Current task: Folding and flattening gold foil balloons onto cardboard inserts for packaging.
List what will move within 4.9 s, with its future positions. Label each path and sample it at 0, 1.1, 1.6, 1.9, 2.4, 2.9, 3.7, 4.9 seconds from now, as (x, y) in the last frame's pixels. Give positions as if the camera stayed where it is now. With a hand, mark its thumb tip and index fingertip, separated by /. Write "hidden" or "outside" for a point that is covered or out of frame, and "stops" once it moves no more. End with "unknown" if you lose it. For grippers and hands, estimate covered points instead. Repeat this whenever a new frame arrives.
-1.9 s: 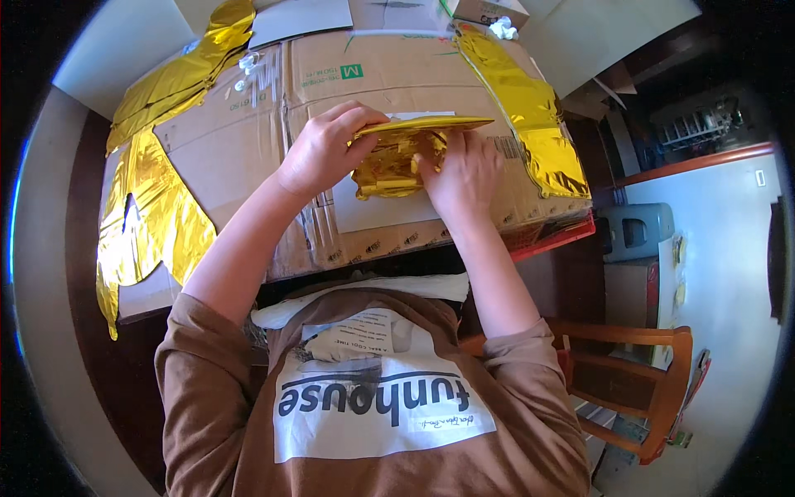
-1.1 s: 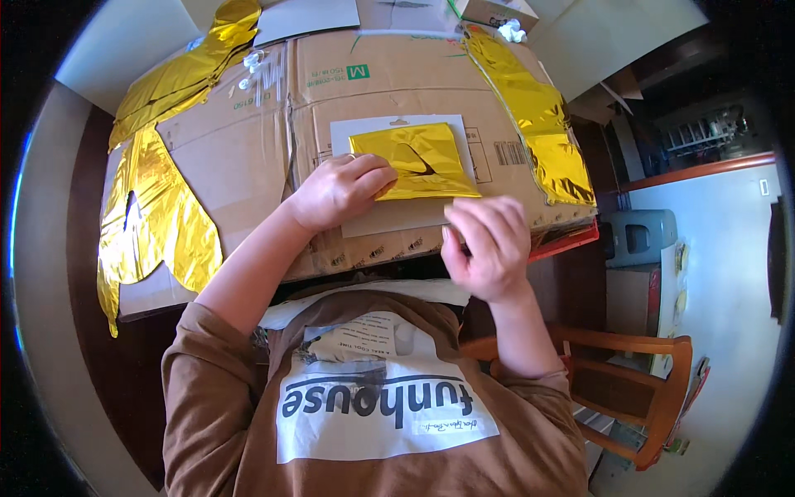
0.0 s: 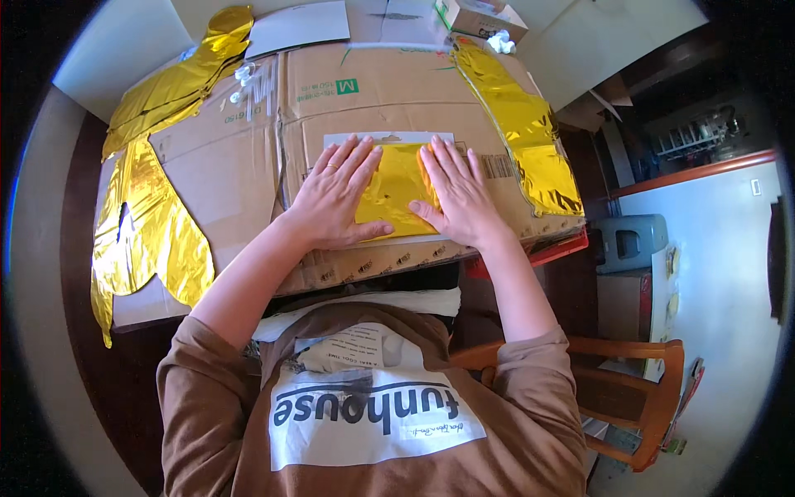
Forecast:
folded gold foil balloon: (397, 189) (383, 194) (379, 195) (379, 196) (380, 198) (382, 197) (405, 198) (400, 220)
white cardboard insert: (393, 189) (393, 189) (393, 189) (393, 189) (393, 189) (393, 189) (402, 199) (396, 218)
left hand: (388, 226)/(373, 145) (355, 239)/(349, 148) (336, 218)/(331, 158) (324, 205)/(330, 183) (333, 219)/(344, 186) (329, 181)/(333, 156) (348, 172)/(344, 160) (346, 173)/(348, 162)
right hand: (411, 203)/(428, 147) (405, 211)/(419, 149) (391, 210)/(400, 148) (387, 216)/(389, 156) unknown

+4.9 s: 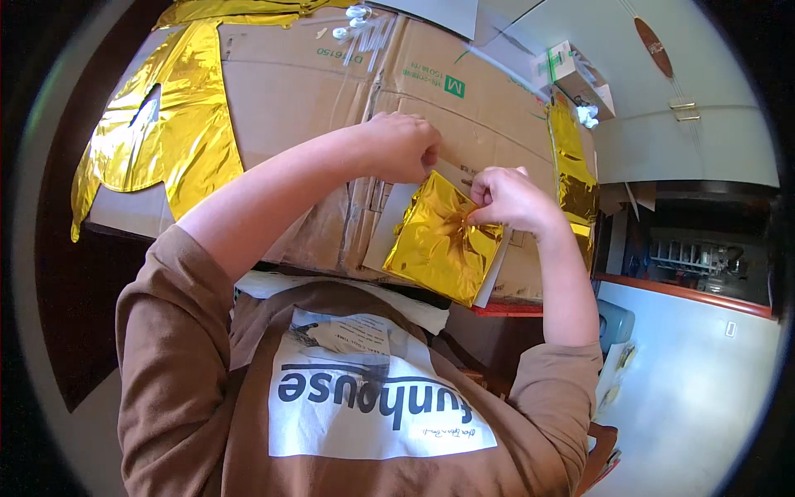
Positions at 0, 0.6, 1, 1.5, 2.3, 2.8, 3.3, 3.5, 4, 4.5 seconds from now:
left hand: (419, 170)/(422, 160) (417, 188)/(429, 178) (416, 195)/(424, 191) (421, 195)/(424, 192) (411, 211)/(424, 203) (414, 209)/(416, 204) (406, 224)/(412, 221) (407, 222)/(411, 224) (403, 234)/(403, 230) (401, 232)/(401, 217)

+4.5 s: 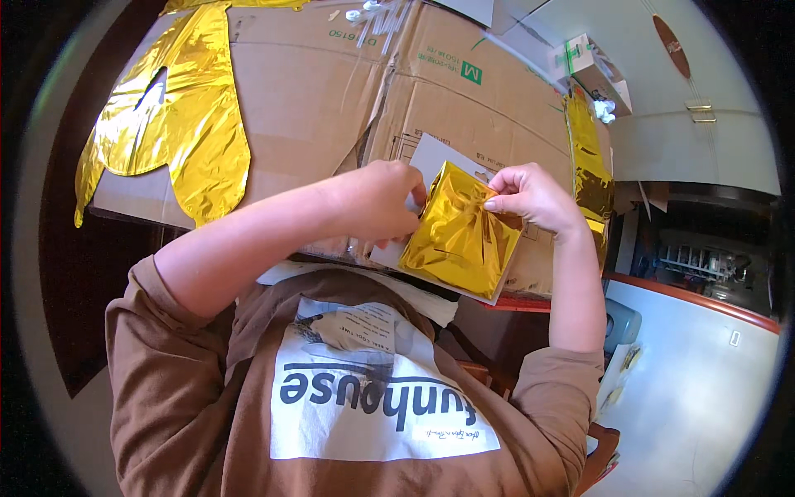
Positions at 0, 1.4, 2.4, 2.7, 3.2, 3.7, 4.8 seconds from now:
folded gold foil balloon: (461, 231) (459, 230) (452, 233) (446, 230) (447, 228) stops
white cardboard insert: (452, 225) (452, 225) (454, 229) (452, 229) (452, 228) (453, 226) (472, 218)
left hand: (414, 220)/(414, 205) (419, 213)/(399, 225) (408, 213)/(383, 218) (397, 215)/(382, 211) (403, 194)/(380, 202) (393, 223)/(412, 194) (433, 243)/(457, 174)
right hand: (488, 206)/(489, 200) (482, 203)/(483, 198) (457, 234)/(479, 182) (436, 244)/(470, 183) (403, 249)/(430, 184) (402, 249)/(440, 180) (429, 246)/(476, 190)

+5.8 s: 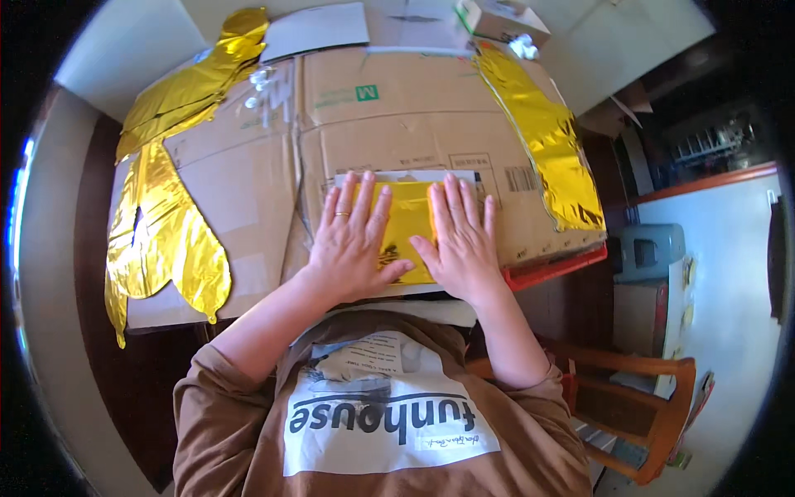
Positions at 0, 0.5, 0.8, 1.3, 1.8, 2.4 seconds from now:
folded gold foil balloon: (405, 231) (412, 212) (417, 211) (410, 235) (410, 211) (402, 206)
small white ribbon bundle: (252, 102) (252, 102) (252, 102) (247, 106) (456, 187) (450, 220)
right hand: (414, 238)/(441, 184) (427, 217)/(443, 165) (393, 137)/(402, 110) (255, 106)/(265, 96) (461, 195)/(464, 190) (452, 223)/(458, 215)

